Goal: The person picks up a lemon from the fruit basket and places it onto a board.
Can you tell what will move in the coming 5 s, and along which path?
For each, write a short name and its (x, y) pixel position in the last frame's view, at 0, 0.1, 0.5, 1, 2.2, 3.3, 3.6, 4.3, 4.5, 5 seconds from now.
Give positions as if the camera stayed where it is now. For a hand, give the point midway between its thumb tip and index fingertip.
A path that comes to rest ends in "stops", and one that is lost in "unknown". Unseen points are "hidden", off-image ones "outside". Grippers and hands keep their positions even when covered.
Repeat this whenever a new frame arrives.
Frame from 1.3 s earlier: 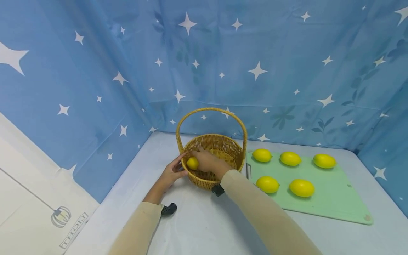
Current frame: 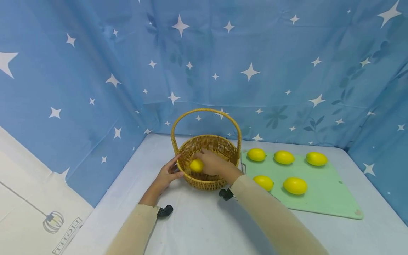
yellow lemon: (196, 166) (197, 165) (201, 165) (207, 164) (231, 167) (258, 170) (267, 170) (287, 169) (294, 171) (311, 175)
right hand: (199, 165) (201, 165) (203, 165) (209, 164) (234, 168) (260, 170) (269, 171) (290, 171) (297, 173) (313, 178)

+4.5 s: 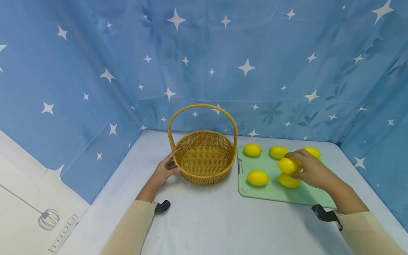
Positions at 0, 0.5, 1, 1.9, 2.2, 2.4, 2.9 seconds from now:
yellow lemon: (289, 166) (305, 170) (314, 175) (322, 181) stops
right hand: (292, 167) (307, 172) (317, 177) (326, 183) stops

